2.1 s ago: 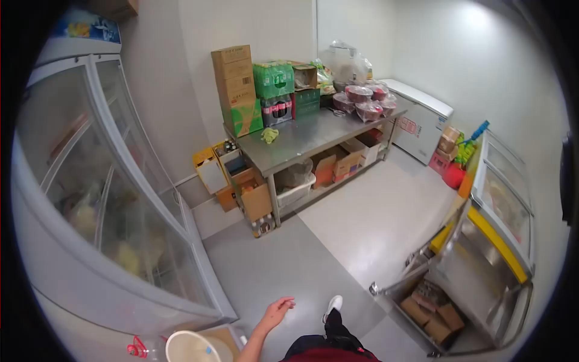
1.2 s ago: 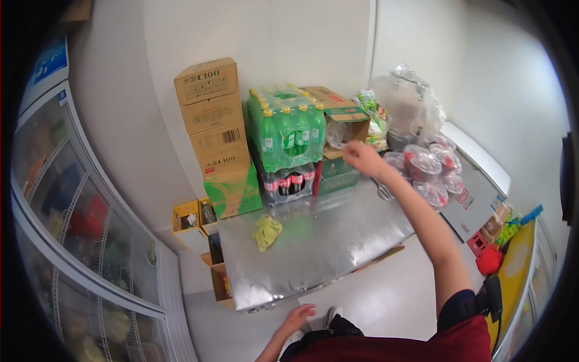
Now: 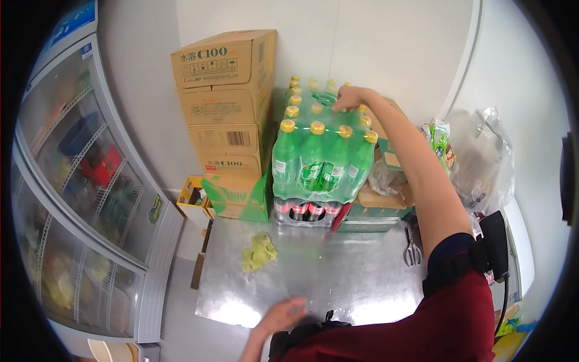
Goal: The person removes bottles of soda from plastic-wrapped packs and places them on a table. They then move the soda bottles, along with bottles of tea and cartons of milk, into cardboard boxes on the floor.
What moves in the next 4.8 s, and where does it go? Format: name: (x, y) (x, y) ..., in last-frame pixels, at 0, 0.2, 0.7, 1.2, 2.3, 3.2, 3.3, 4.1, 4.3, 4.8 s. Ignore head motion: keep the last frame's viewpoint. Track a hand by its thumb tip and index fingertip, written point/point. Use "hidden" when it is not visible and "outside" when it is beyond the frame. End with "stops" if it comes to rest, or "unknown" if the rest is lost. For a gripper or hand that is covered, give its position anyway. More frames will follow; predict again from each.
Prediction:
green soda bottle with yellow cap: hidden (338, 86) (284, 157) (264, 306) (275, 301) stops
green soda bottle with yellow cap: hidden hidden hidden hidden (331, 284) (230, 296) (237, 300) stops
left hand: (304, 311)/(303, 301) (304, 219)/(298, 198) (297, 175)/(260, 141) (265, 300)/(255, 293) (340, 308)/(324, 261) (245, 297)/(220, 292) (251, 301)/(227, 294) (253, 303)/(230, 293) stops
right hand: (337, 110)/(347, 108) (337, 67)/(344, 62) (324, 90)/(331, 91) (311, 103)/(319, 101) (334, 238)/(333, 224) (312, 97)/(318, 89) (309, 92)/(315, 90) (325, 97)/(328, 94) (333, 94)/(334, 93) (321, 100)/(330, 96)

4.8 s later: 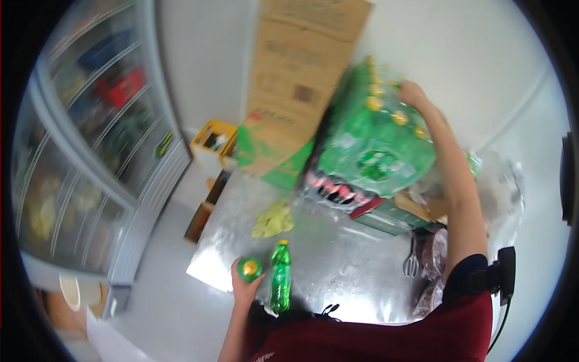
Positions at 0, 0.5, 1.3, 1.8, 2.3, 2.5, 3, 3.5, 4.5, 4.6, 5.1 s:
shrink-wrapped pack of green soda bottles: (378, 136) (378, 136) (378, 136) (378, 136) (378, 136) (378, 136) (378, 136) (378, 136) (385, 136) (386, 135) (386, 153)
green soda bottle with yellow cap: (280, 277) (280, 277) (286, 274) (283, 265) (281, 258) (281, 258) (281, 258) (266, 257) (227, 251) stops
green soda bottle with yellow cap: (249, 269) (246, 267) (251, 266) (251, 266) (251, 266) (251, 266) (251, 266) (245, 267) (219, 272) stops
green soda bottle with yellow cap: hidden (462, 181) (320, 254) (311, 256) (308, 257) (308, 257) (308, 257) (290, 248) (239, 233) stops
left hand: (263, 276)/(242, 260) (260, 278)/(242, 262) (296, 278)/(278, 260) (293, 273)/(275, 255) (296, 310)/(288, 296) (300, 303)/(303, 295) (253, 289)/(227, 266) (259, 275)/(239, 257) (230, 296)/(231, 293) (240, 292)/(243, 290) (295, 224)/(313, 230)
right hand: (395, 91)/(402, 90) (524, 161)/(521, 152) (319, 255)/(328, 246) (306, 264)/(312, 247) (325, 263)/(331, 242) (359, 238)/(358, 232) (307, 277)/(314, 252) (282, 263)/(286, 240) (412, 166)/(394, 156) (418, 162)/(394, 152) (416, 192)/(409, 195)

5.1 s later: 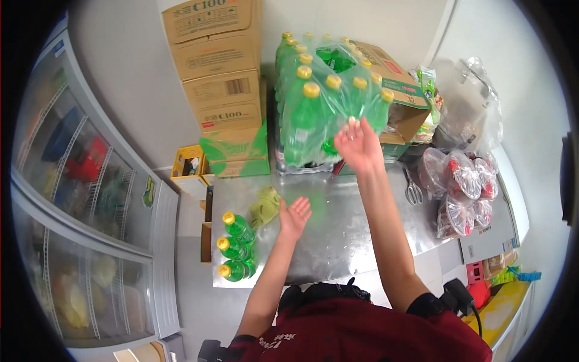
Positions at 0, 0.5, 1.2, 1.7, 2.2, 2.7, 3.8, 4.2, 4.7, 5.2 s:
shrink-wrapped pack of green soda bottles: (330, 101) (335, 121) (335, 131) (393, 179) (418, 207) (351, 172) stops
cola bottle with yellow cap: hidden hidden hidden hidden hidden hidden (299, 183) (271, 220) (272, 228) (265, 215)
cola bottle with yellow cap: hidden hidden hidden hidden hidden hidden hidden hidden (312, 103) (295, 199)
left hand: (281, 199)/(301, 198) (274, 145)/(294, 140) (307, 53)/(299, 67) (370, 117)/(362, 131) (379, 183)/(381, 193) (328, 202)/(329, 200) (320, 208)/(295, 194) (292, 236)/(265, 230) (286, 243)/(265, 233) (274, 233)/(259, 222)
right hand: (364, 118)/(358, 124) (389, 161)/(377, 155) (366, 194)/(357, 196) (405, 212)/(397, 212) (450, 207)/(445, 208) (345, 119)/(344, 120) (313, 128)/(304, 122) (287, 96)/(294, 93) (310, 92)/(315, 89) (293, 192)/(295, 182)

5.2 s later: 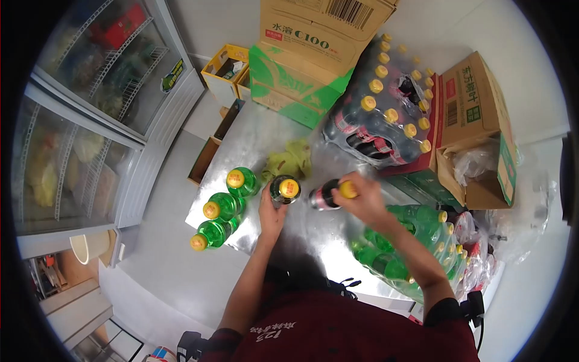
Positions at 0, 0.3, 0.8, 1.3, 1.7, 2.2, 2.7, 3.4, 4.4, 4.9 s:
cola bottle with yellow cap: (331, 195) (319, 193) (317, 203) stops
cola bottle with yellow cap: hidden hidden hidden (407, 91) (491, 176) (283, 254) (264, 225) stops
cola bottle with yellow cap: hidden hidden hidden hidden hidden hidden hidden (436, 90) (256, 275) (242, 257)
left hand: (282, 205)/(272, 184) (284, 208)/(275, 187) (280, 237)/(270, 223) (278, 246)/(275, 235) (300, 258)/(303, 245) (291, 260)/(272, 235) (279, 232)/(251, 211) (295, 272)/(296, 264) (280, 279)/(261, 263) (260, 257)/(239, 245)
right hand: (337, 191)/(347, 180) (320, 203)/(328, 183) (400, 75)/(407, 78) (396, 94)/(404, 87) (520, 178)/(522, 175) (308, 281)/(304, 260) (409, 103)/(407, 99) (452, 84)/(460, 81) (412, 100)/(410, 95) (403, 124)/(412, 116)

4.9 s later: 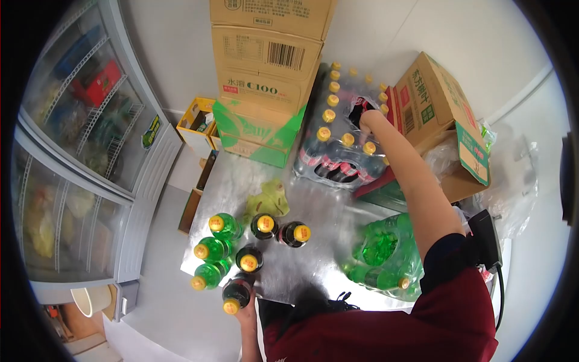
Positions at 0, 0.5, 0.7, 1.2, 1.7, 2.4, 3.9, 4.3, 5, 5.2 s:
cola bottle with yellow cap: (237, 294) (237, 294) (236, 297) (237, 296) (239, 293) (239, 294) (241, 289) (256, 289) (266, 286) (269, 285)
cola bottle with yellow cap: hidden hidden hidden hidden hidden hidden (395, 180) (326, 214) (281, 263) (289, 259)
left hand: (254, 292)/(232, 283) (255, 292)/(233, 284) (252, 294)/(239, 289) (255, 297)/(245, 293) (254, 293)/(246, 288) (254, 295)/(248, 290) (256, 290)/(242, 282) (264, 290)/(249, 274) (273, 287)/(260, 273) (274, 286)/(261, 272)
right hand: (363, 144)/(372, 133) (356, 103)/(362, 104) (364, 96)/(372, 99) (351, 100)/(359, 100) (332, 146)/(337, 149) (343, 131)/(339, 135) (421, 187)/(429, 168) (322, 222)/(324, 209) (302, 284)/(297, 258) (378, 180)/(376, 165)

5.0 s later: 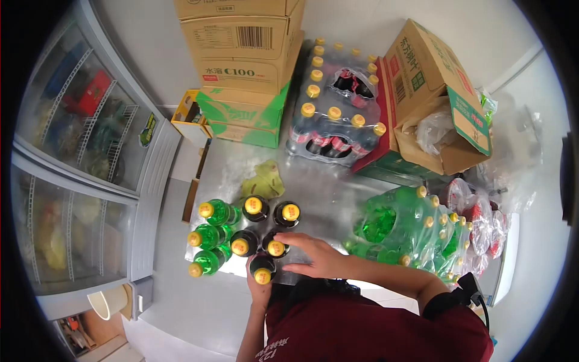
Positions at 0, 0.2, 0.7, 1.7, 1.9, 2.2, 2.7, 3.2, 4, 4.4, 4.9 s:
shrink-wrapped pack of green soda bottles: (407, 233) (407, 233) (407, 233) (407, 233) (407, 233) (407, 233) (407, 233) (407, 233) (426, 241) (419, 245) (403, 260)
cola bottle with yellow cap: hidden hidden hidden (368, 242) (307, 317) (268, 319) (245, 278) stops
left hand: (272, 269)/(258, 256) (273, 268)/(259, 255) (261, 281)/(240, 273) (274, 290)/(271, 279) (291, 307)/(281, 287) (276, 300)/(261, 287) (256, 273)/(242, 269) (251, 286)/(239, 281) (388, 229)/(384, 231) (394, 218)/(396, 224) (358, 262)/(361, 276)
right hand: (290, 266)/(283, 239) (360, 153)/(357, 137) (349, 94)/(350, 87) (395, 235)/(402, 231) (322, 311)/(327, 308) (273, 342)/(262, 329) (401, 311)/(400, 306) (376, 301)/(376, 293) (468, 249)/(460, 246) (457, 248)/(447, 245) (443, 236)/(435, 236)

